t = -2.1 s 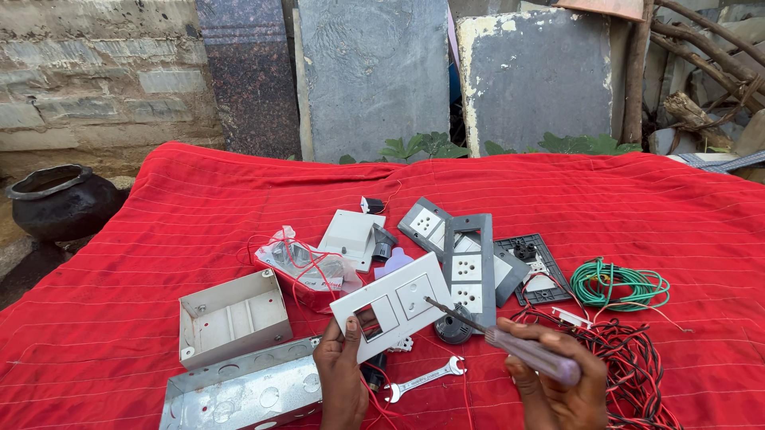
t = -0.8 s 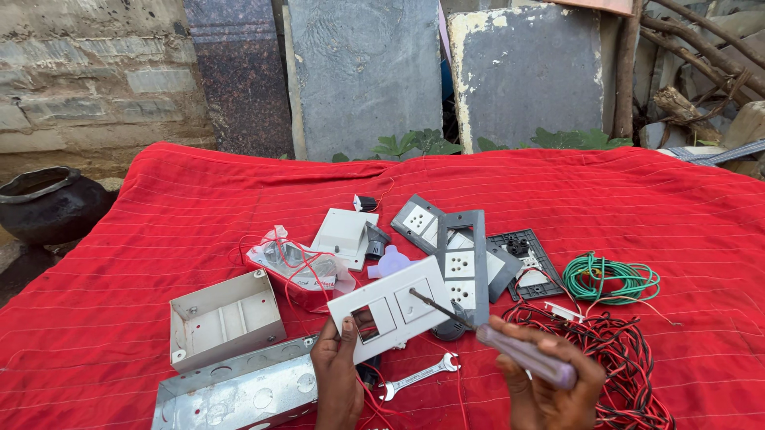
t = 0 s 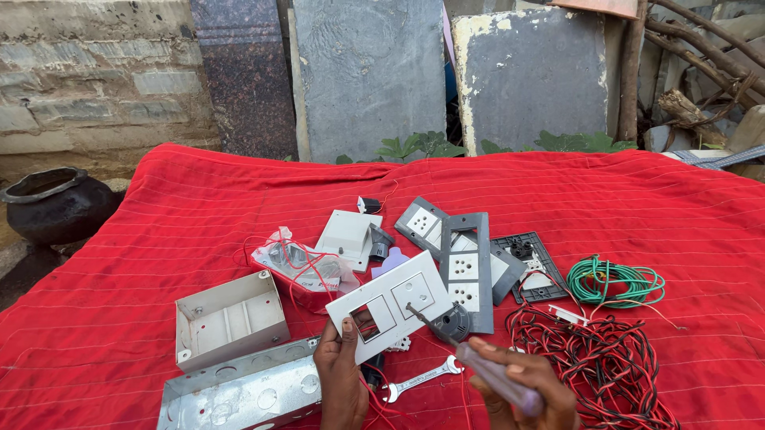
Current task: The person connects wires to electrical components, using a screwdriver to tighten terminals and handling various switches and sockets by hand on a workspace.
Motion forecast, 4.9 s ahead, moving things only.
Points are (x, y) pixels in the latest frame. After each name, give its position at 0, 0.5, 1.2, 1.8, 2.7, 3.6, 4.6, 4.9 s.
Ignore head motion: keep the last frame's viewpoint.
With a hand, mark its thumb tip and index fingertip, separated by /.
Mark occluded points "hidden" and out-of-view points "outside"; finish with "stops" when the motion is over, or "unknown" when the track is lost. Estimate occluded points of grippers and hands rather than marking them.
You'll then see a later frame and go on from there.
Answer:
white switch and socket plate: (390, 307) (383, 301) (390, 306) (430, 325) (396, 306) (391, 307) (388, 316) (389, 296)
purple-handled screwdriver: (473, 360) (493, 331) (531, 322) (489, 336) (561, 318) (508, 348) (486, 328) (489, 305)
left hand: (348, 320)/(359, 309) (340, 319)/(351, 307) (335, 321)/(349, 306) (398, 336)/(360, 290) (398, 360)/(354, 287) (394, 359)/(351, 298) (383, 366)/(357, 301) (384, 347)/(355, 284)
right hand: (498, 384)/(518, 365) (515, 346)/(551, 327) (545, 322)/(576, 309) (491, 324)/(503, 314) (587, 321)/(621, 326) (518, 365)/(575, 364) (501, 338)/(533, 311) (509, 318)/(540, 300)

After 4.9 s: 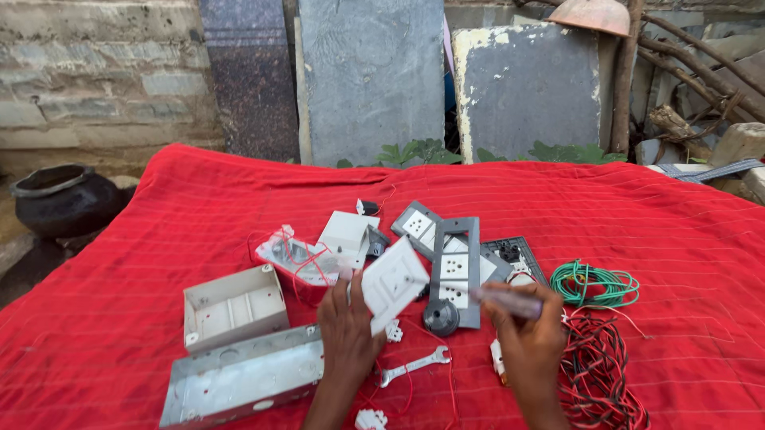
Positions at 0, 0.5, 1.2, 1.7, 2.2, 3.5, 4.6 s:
white switch and socket plate: (386, 287) (396, 261) (401, 262) (398, 268) (400, 268) (393, 259) (402, 266)
purple-handled screwdriver: (476, 293) (474, 265) (492, 260) (462, 266) (464, 264) (456, 268) (475, 264)
left hand: (380, 334)/(355, 274) (390, 300)/(364, 254) (397, 300)/(373, 255) (399, 306)/(374, 257) (400, 306)/(376, 256) (397, 299)/(363, 256) (403, 307)/(373, 258)
right hand: (493, 303)/(520, 288) (483, 269)/(506, 261) (504, 266)/(524, 259) (471, 271)/(494, 262) (472, 270)/(498, 259) (464, 274)/(490, 262) (484, 271)/(511, 253)

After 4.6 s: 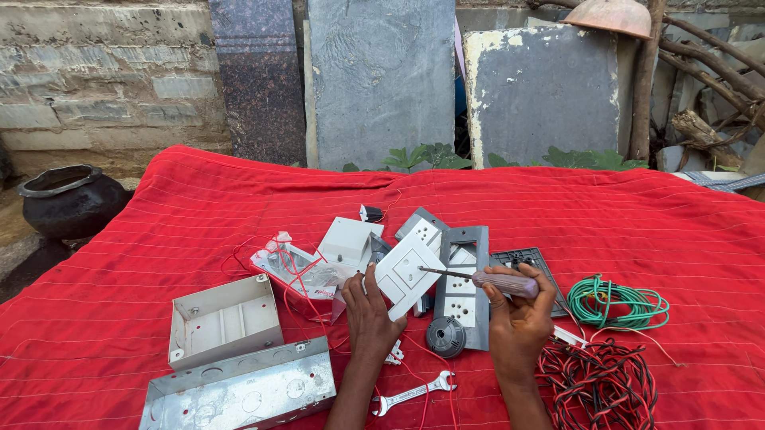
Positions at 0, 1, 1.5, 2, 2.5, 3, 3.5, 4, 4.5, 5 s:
white switch and socket plate: (402, 276) (405, 278) (406, 277) (408, 279) (411, 278) (408, 267) (458, 285) (538, 264) (541, 273) (529, 278)
purple-handled screwdriver: (478, 278) (478, 280) (467, 280) (465, 281) (491, 276) (509, 310) (497, 328) (544, 328) (525, 330) (522, 326)
left hand: (402, 319)/(370, 266) (403, 321)/(375, 268) (404, 319)/(376, 265) (405, 323)/(379, 266) (411, 320)/(382, 266) (419, 313)/(371, 259) (454, 341)/(410, 264) (448, 351)/(437, 307) (435, 353)/(423, 320) (431, 330)/(419, 308)
right hand: (488, 286)/(519, 268) (484, 287)/(511, 270) (476, 290)/(500, 276) (470, 288)/(502, 279) (504, 280)/(539, 264) (518, 275)/(532, 267) (511, 279)/(511, 290) (590, 292)/(586, 298) (560, 295)/(560, 298) (559, 287)/(558, 285)

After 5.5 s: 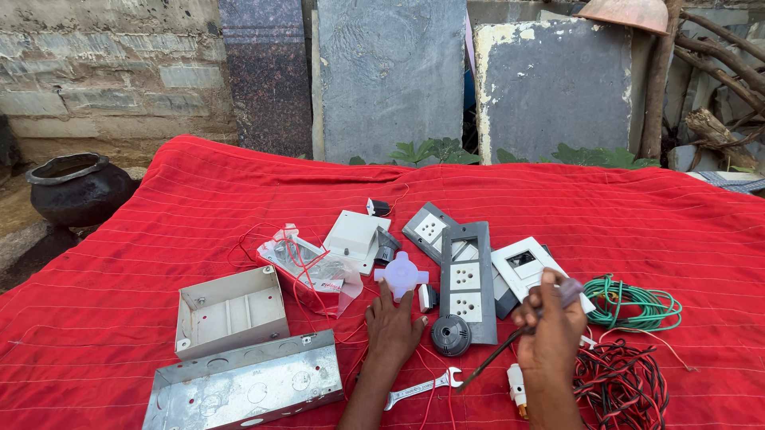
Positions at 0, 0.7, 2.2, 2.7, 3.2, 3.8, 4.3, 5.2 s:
purple-handled screwdriver: (525, 327) (484, 328) (482, 339) (478, 343) stops
small white socket module: hidden hidden (400, 347) (409, 308) (433, 294) (431, 286) (443, 282) (439, 298)
left hand: (423, 321)/(407, 289) (422, 316)/(415, 297) (407, 367)/(397, 330) (418, 330)/(414, 282) (417, 293)/(437, 268) (409, 289)/(429, 254) (434, 307)/(432, 253) (439, 318)/(417, 251)
right hand: (548, 275)/(544, 276) (474, 285)/(474, 277) (462, 316)/(478, 307) (459, 321)/(476, 314) (456, 300)/(452, 285) (438, 309)/(448, 288) (441, 309)/(440, 300) (442, 293)/(437, 285)

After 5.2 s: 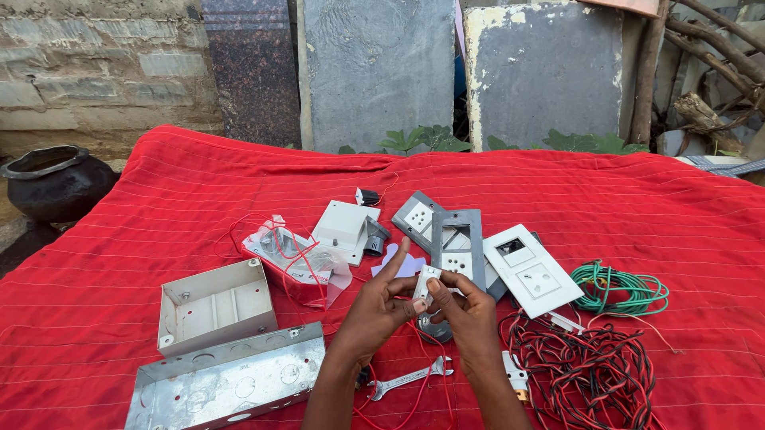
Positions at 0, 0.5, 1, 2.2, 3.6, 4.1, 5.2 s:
small white socket module: (427, 287) (421, 281) (417, 281) (378, 278) (369, 278) (386, 282) (384, 286)
small white socket faceplate: (429, 284) (422, 279) (418, 279) (560, 323) (551, 355) stops
loose red wire: (438, 358) (438, 358) (438, 358) (438, 358) (347, 393) (457, 270) (426, 307)
left hand: (428, 307)/(405, 241) (424, 297)/(418, 254) (423, 298)/(420, 283) (384, 276)/(387, 252) (379, 274)/(385, 255) (389, 274)/(399, 261) (366, 263)/(394, 269)
right hand: (431, 282)/(426, 275) (427, 284)/(428, 273) (429, 283)/(424, 273) (552, 334)/(566, 312) (385, 396)/(363, 393) (584, 268)/(574, 244) (461, 286)/(451, 287)

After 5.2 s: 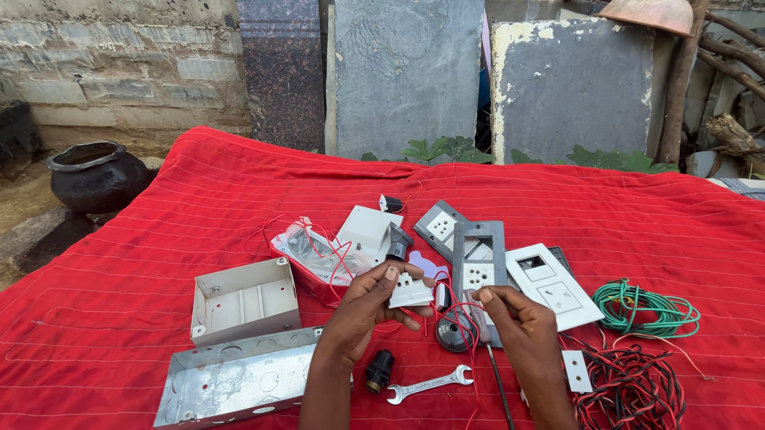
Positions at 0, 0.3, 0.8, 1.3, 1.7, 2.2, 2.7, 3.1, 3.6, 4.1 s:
small white socket module: (410, 290) (419, 294) (403, 286) (456, 291) (473, 294) (476, 295) (469, 294) (411, 309) (411, 344) hidden
loose red wire: (460, 313) (460, 319) (472, 304) (461, 329) (464, 336) (464, 337) (465, 334) (461, 293) (451, 289) (465, 324)
left hand: (392, 267)/(419, 275) (404, 269)/(431, 282) (385, 269)/(407, 267) (429, 281)/(453, 271) (452, 295)/(469, 272) (470, 319)/(487, 295) (455, 296)/(470, 281) (411, 315)/(415, 300) (408, 325)/(405, 316) (474, 312)/(478, 302)
right hand: (485, 295)/(474, 295) (464, 299)/(458, 306) (531, 293)/(539, 296) (476, 300)/(476, 281) (488, 301)/(489, 282) (491, 302)/(493, 277) (488, 299)/(490, 279) (494, 292)/(493, 277) (482, 310)/(470, 291) (486, 323)/(485, 284)

